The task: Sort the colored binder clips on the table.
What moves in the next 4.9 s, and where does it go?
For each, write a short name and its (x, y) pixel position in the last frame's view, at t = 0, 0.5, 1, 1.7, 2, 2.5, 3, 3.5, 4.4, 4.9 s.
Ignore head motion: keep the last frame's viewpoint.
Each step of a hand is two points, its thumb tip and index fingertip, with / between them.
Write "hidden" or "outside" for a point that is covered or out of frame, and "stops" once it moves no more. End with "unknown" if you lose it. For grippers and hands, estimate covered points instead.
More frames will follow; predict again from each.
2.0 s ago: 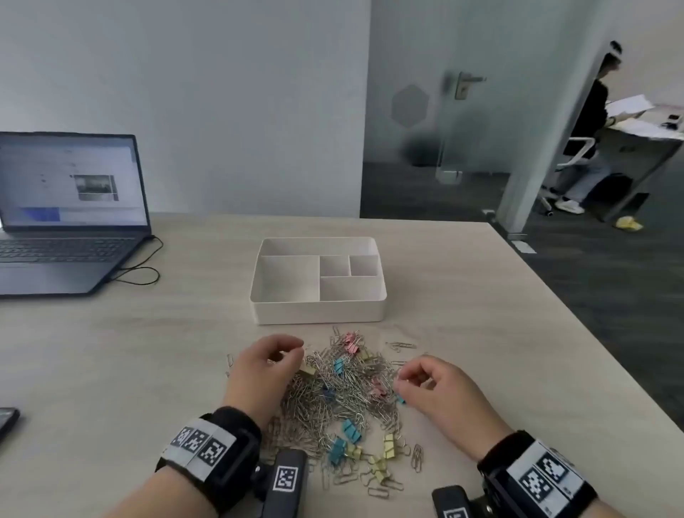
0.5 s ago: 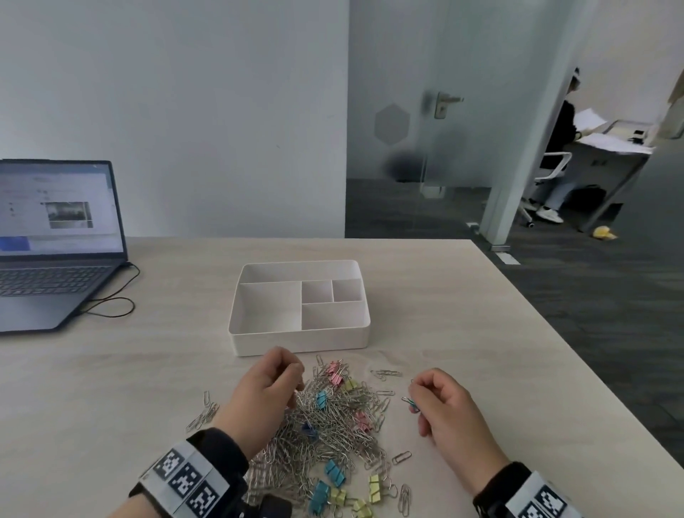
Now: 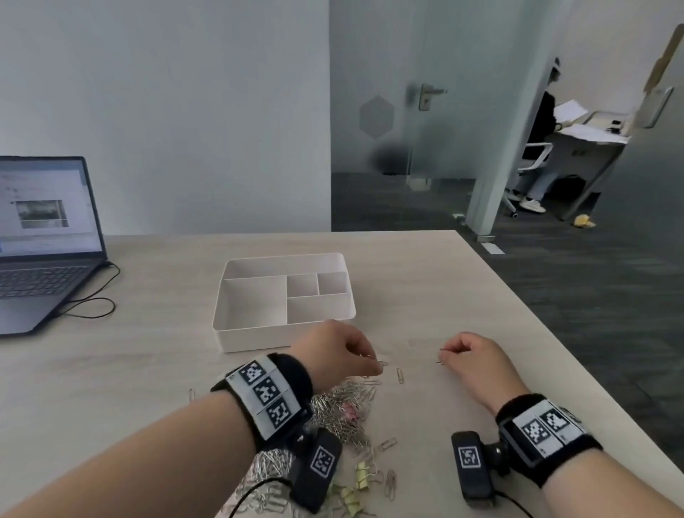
teal binder clip: (421, 372) (442, 356) (445, 360) stops
yellow binder clip: (354, 390) (418, 394) stops
bunch of pink and yellow binder clips: (321, 367) (321, 367) (321, 367) (351, 350) (402, 339) (420, 352) (414, 354) stops
pink binder clip: (348, 411) (348, 411) (348, 411) (348, 411) (348, 411) (348, 411) (348, 411) (349, 416) (396, 367) (406, 348)
left hand: (384, 366)/(373, 365) (411, 370)/(406, 364) (342, 345)/(340, 331) (351, 340)/(351, 341) (398, 328)/(399, 327) (418, 345)/(415, 343) (368, 373)/(367, 374) (346, 422)/(350, 411) (386, 355)/(399, 363) (390, 363)/(406, 348)
right hand: (440, 354)/(443, 357) (445, 354)/(446, 359) (450, 351)/(447, 360) (451, 353)/(448, 365) (454, 351)/(450, 363) (456, 350)/(453, 361) (455, 351)/(454, 365) (455, 354)/(454, 367) (458, 352)/(456, 365) (460, 352)/(457, 364)

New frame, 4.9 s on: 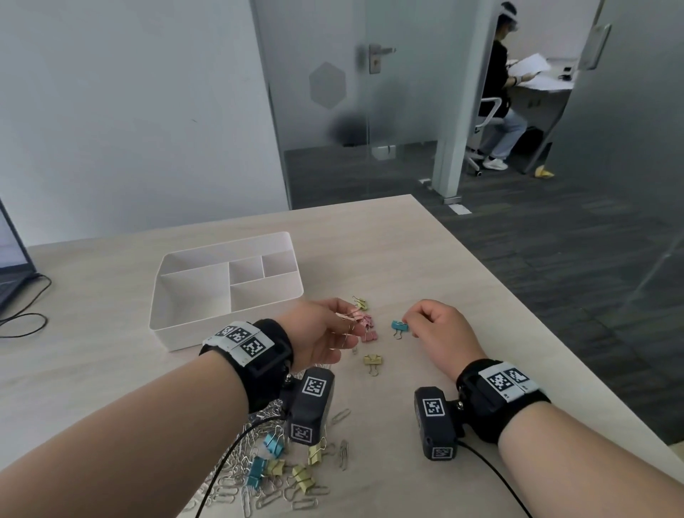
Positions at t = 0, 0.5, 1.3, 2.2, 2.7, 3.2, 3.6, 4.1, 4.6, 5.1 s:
teal binder clip: (400, 327) (399, 327) (395, 331) (393, 342) stops
pink binder clip: (358, 318) (375, 352) stops
teal binder clip: (274, 444) (274, 444) (274, 444) (279, 448) (323, 387) (420, 352) stops
dark blue binder clip: hidden hidden (242, 414) (242, 414) (274, 385) (309, 355) (362, 366) (382, 369) (404, 373) (404, 373)
teal binder clip: (207, 437) (207, 437) (207, 437) (207, 437) (207, 437) (207, 437) (202, 444) (194, 453) (210, 443) (320, 395)
yellow binder clip: (315, 454) (315, 454) (315, 454) (315, 454) (315, 454) (315, 454) (315, 454) (315, 454) (314, 454) (407, 391)
left hand: (341, 336)/(354, 318) (346, 327)/(357, 329) (260, 374)/(272, 366) (249, 393)/(233, 400) (258, 401)/(249, 401) (315, 352)/(306, 353) (354, 353)/(355, 356) (223, 427)/(214, 412) (243, 407)/(247, 398) (324, 355)/(331, 345)
right hand: (411, 315)/(409, 327) (410, 315)/(409, 329) (404, 313)/(400, 327) (280, 432)/(274, 431) (328, 377)/(328, 384) (419, 334)/(419, 340) (359, 365)/(368, 359) (353, 375)/(361, 364) (317, 440)/(305, 438) (411, 359)/(404, 362)

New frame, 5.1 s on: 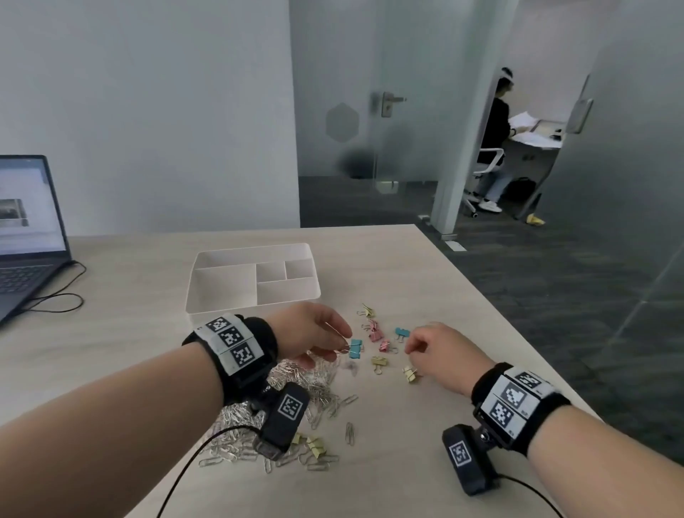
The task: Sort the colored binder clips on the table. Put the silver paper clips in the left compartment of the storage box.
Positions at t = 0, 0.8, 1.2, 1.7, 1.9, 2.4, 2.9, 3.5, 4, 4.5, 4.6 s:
teal binder clip: (355, 348) (404, 366) (433, 376) stops
yellow binder clip: (410, 375) (429, 367) (438, 363) stops
teal and yellow binder clip pair: (298, 439) (298, 439) (275, 438) (296, 384) (318, 366) (358, 361) (408, 368) hidden hidden (439, 388) (439, 388)
yellow binder clip: (316, 446) (316, 446) (309, 448) (320, 397) (335, 366) (366, 354) (427, 380) hidden hidden (442, 378) (442, 378)
pile of silver paper clips: (273, 406) (273, 406) (273, 406) (273, 406) (273, 406) (273, 406) (273, 406) (273, 406) (273, 406) (307, 391) (317, 389)
left hand: (340, 343)/(347, 335) (304, 432)/(301, 414) (281, 423)/(290, 421) (295, 372)/(302, 366) (312, 358)/(316, 351) (356, 354)/(360, 339) (390, 361)/(393, 351) (278, 300)/(281, 304) (190, 323)/(205, 322) (282, 361)/(287, 344) (293, 361)/(298, 346)
right hand: (412, 356)/(406, 357) (394, 366)/(396, 352) (302, 470)/(307, 439) (322, 389)/(328, 393) (338, 358)/(341, 361) (366, 344)/(363, 333) (428, 369)/(423, 359) (378, 350)/(371, 357) (344, 327)/(341, 339) (309, 382)/(308, 361) (314, 375)/(312, 360)

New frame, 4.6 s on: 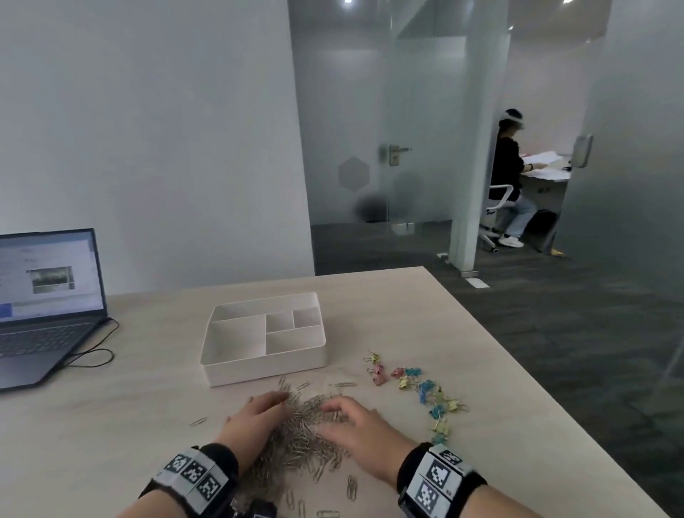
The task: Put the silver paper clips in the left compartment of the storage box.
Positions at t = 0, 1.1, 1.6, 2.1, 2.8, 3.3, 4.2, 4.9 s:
white storage box: (264, 337) (264, 337) (264, 337) (264, 337) (264, 337) (266, 335) (331, 350) (320, 336)
pile of silver paper clips: (296, 436) (262, 430) (281, 419) (276, 431) (276, 438) stops
handful of silver paper clips: hidden hidden (287, 420) (275, 403) (241, 343) (244, 351) (304, 357) (293, 345)
handful of silver paper clips: hidden hidden (307, 419) (315, 395) (321, 381) (322, 386) (347, 350) (340, 326)
left hand: (295, 410)/(301, 395) (268, 450)/(269, 390) (274, 432)/(289, 409) (266, 408)/(276, 402) (243, 335)/(245, 330) (219, 347)/(210, 317) (267, 343)/(289, 322) (253, 335)/(278, 321)
right hand: (313, 424)/(314, 409) (300, 455)/(316, 384) (312, 432)/(302, 412) (312, 412)/(308, 399) (317, 397)/(314, 383) (317, 403)/(316, 388) (346, 359)/(347, 346) (340, 334)/(341, 322)

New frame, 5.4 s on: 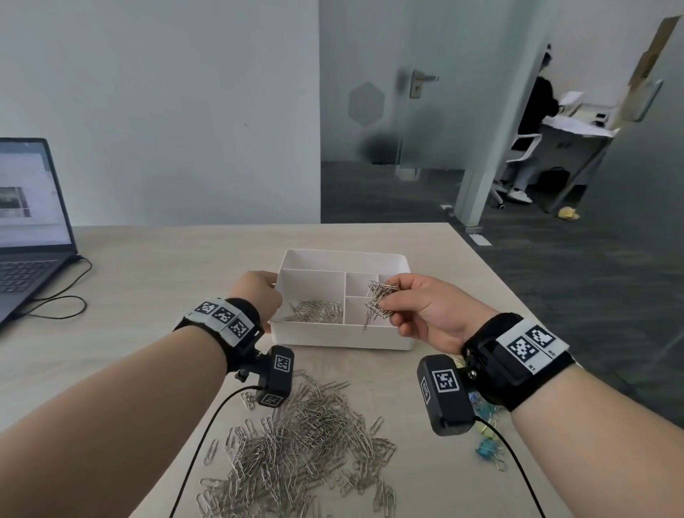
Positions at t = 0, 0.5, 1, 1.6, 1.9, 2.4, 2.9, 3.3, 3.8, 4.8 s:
white storage box: (343, 299) (369, 301) stops
pile of silver paper clips: (299, 446) (299, 446) (299, 446) (302, 449) (301, 441) (316, 434) (323, 423) (296, 459) stops
handful of silver paper clips: (379, 299) (340, 301) (330, 314) (333, 318) (333, 318) (333, 318) (333, 318) hidden hidden hidden
left hand: (268, 303)/(292, 287) (264, 313)/(281, 308) (193, 381)/(182, 404) (296, 432)/(283, 381) (264, 505)/(300, 378) (303, 443)/(311, 402) (306, 420)/(313, 404) (324, 350)/(327, 343) (345, 304)/(340, 297) (280, 359)/(281, 360)
right hand: (377, 306)/(383, 292) (344, 308)/(343, 298) (334, 320)/(327, 307) (352, 481)/(330, 374) (341, 485)/(309, 378) (333, 441)/(318, 400) (345, 420)/(337, 401) (369, 408)/(356, 392) (373, 398)/(363, 384) (330, 308)/(328, 296)

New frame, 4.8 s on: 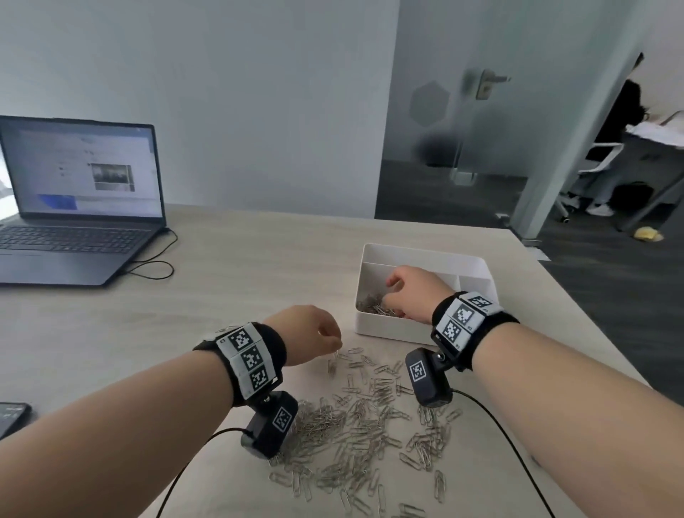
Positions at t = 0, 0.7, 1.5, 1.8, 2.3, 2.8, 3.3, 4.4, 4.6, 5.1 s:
pile of silver paper clips: (353, 425) (362, 428) (369, 406) (369, 396) (373, 402) (372, 425) (365, 437) (365, 437) (365, 437) (370, 443)
left hand: (341, 338)/(340, 339) (313, 492)/(321, 408) (327, 464)/(338, 346) (355, 429)/(365, 356) (366, 395)/(369, 376) (366, 388)/(368, 381) (401, 295)/(399, 292) (345, 339)/(351, 327) (356, 354)/(368, 341) (373, 402)/(374, 386)
right hand: (389, 298)/(387, 287) (436, 485)/(416, 406) (403, 446)/(405, 355) (382, 435)/(373, 364) (383, 408)/(374, 387) (415, 398)/(407, 391) (423, 395)/(414, 386) (389, 307)/(381, 296) (408, 310)/(393, 311) (414, 427)/(398, 410)

